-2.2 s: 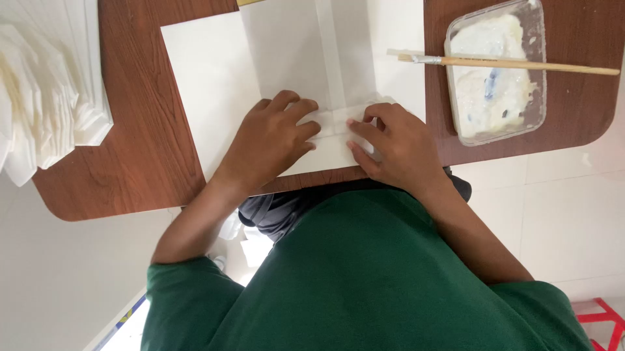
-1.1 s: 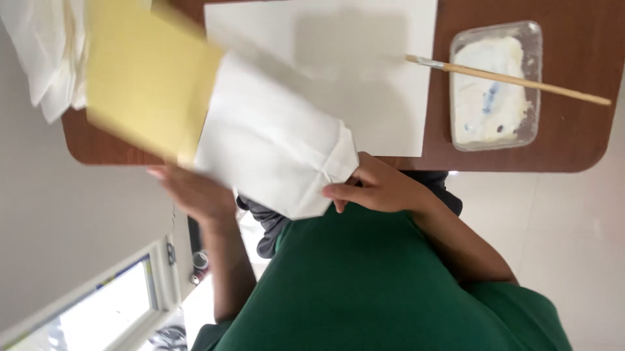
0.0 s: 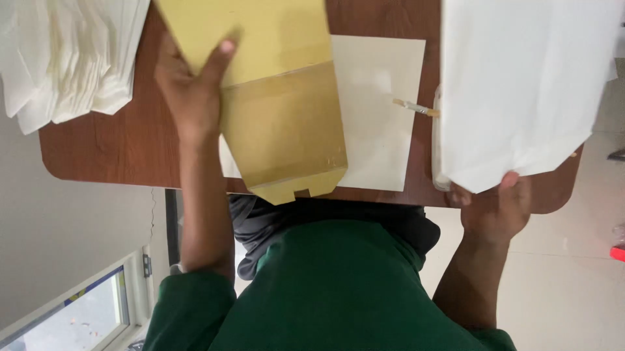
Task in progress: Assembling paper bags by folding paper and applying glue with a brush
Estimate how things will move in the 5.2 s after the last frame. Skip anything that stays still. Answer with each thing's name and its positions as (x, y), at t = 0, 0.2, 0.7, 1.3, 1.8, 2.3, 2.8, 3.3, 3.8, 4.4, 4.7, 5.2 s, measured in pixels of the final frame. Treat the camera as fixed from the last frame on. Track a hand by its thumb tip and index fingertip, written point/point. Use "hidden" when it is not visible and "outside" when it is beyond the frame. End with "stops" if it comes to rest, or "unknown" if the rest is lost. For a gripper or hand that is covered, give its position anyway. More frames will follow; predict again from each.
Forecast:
white paper bag: (522, 88) (498, 94) (329, 106) (166, 93) (168, 90) (168, 90) (168, 90) (168, 90) (168, 90) (142, 102) (104, 95) (104, 95)
yellow cardboard template: (273, 83) (309, 64) (317, 84) (317, 84) (317, 84) (317, 84) (317, 84) (317, 84) (317, 84) (317, 84) (329, 99) (327, 104)
clear plastic glue tub: (441, 137) (441, 137) (441, 137) (441, 137) (441, 137) (441, 137) (464, 140) (493, 114) (500, 109) stops
left hand: (231, 42)/(204, 24) (287, 12)/outside (284, 216)/(285, 206) (125, 173)/(140, 180) (180, 177)/(148, 166) (217, 181)/(196, 168) outside (278, 294)/(288, 323) (265, 246)/(262, 234) (239, 169)/(207, 134) (259, 185)/(227, 138) (265, 164)/(235, 128)
right hand: (511, 173)/(490, 159) (500, 182)/(490, 152) (333, 191)/(333, 200) (263, 180)/(271, 188) (298, 189)/(306, 185) (337, 202)/(341, 190) (413, 194)/(490, 198) (449, 159)/(524, 154) (385, 208)/(393, 199) (378, 195)/(395, 180) (358, 174)/(367, 160) (347, 179)/(355, 168)

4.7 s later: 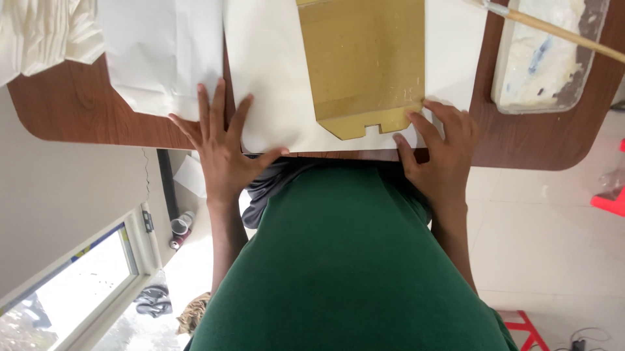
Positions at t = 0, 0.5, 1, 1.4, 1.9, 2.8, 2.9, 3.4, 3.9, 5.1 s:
left hand: (292, 145)/(252, 94) (296, 122)/(260, 81) (297, 127)/(247, 80) (289, 127)/(240, 81) (288, 127)/(239, 81) (289, 126)/(238, 80) (288, 126)/(238, 80) (288, 125)/(238, 79) (286, 126)/(224, 93) (282, 121)/(231, 96)
right hand: (398, 130)/(412, 115) (382, 136)/(395, 124) (404, 127)/(397, 127) (399, 121)/(395, 122) (353, 128)/(377, 104) (375, 119)/(377, 104) (374, 120)/(377, 105) (373, 120)/(376, 103) (373, 121)/(377, 105) (374, 123)/(382, 107)

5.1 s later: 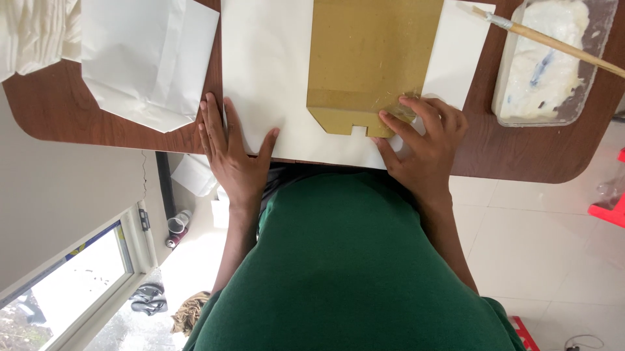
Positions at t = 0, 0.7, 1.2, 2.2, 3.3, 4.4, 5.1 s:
white paper sheet: (347, 78) (347, 78) (349, 80) (348, 77) (369, 90) (362, 91) (354, 97)
left hand: (280, 126)/(229, 100) (280, 126)/(228, 99) (280, 127)/(239, 102) (342, 153)/(351, 143) (365, 137)/(379, 47) (348, 26)/(366, 38) (368, 61)/(358, 45)
right hand: (373, 132)/(381, 116) (377, 132)/(382, 115) (377, 135)/(384, 117) (377, 137)/(403, 105) (390, 144)/(398, 112) (388, 121)/(381, 109) (320, 178)/(296, 158)

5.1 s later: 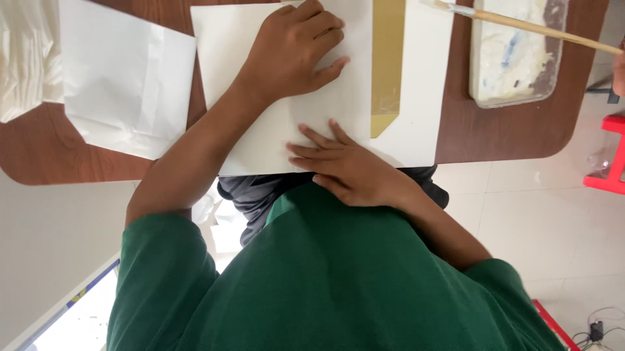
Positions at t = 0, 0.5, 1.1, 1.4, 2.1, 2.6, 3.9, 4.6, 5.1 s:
white paper sheet: (337, 93) (351, 89) (351, 86) (352, 90) (349, 91) (353, 89) (352, 85) (351, 86) (347, 88)
left hand: (345, 55)/(333, 41) (361, 68)/(356, 16) (361, 66)/(358, 16) (357, 81)/(407, 78) (363, 85)/(396, 82) (362, 83)/(387, 42) (374, 80)/(387, 69) (368, 104)/(390, 93) (362, 108)/(382, 96)
right hand: (314, 178)/(287, 160) (404, 111)/(447, 80) (408, 107)/(437, 78) (412, 107)/(439, 78) (409, 106)/(446, 74) (417, 108)/(428, 76) (397, 118)/(435, 59) (424, 76)/(429, 91) (426, 76)/(430, 93)

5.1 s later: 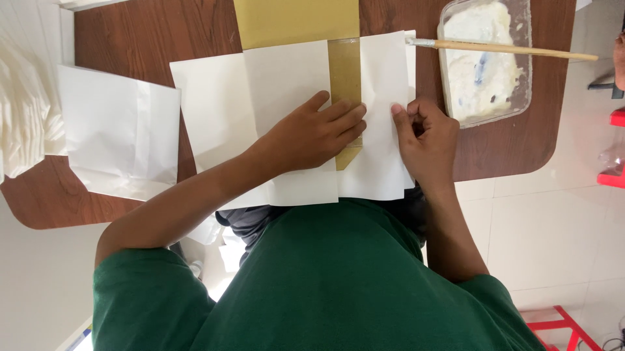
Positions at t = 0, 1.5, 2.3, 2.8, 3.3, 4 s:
white paper sheet: (324, 121) (280, 122) stops
left hand: (342, 138)/(359, 126) (233, 187)/(197, 185) (218, 184)/(211, 193) stops
right hand: (397, 105)/(404, 121) (319, 166)/(312, 139) (328, 158)/(325, 134) (328, 161)/(323, 140) stops

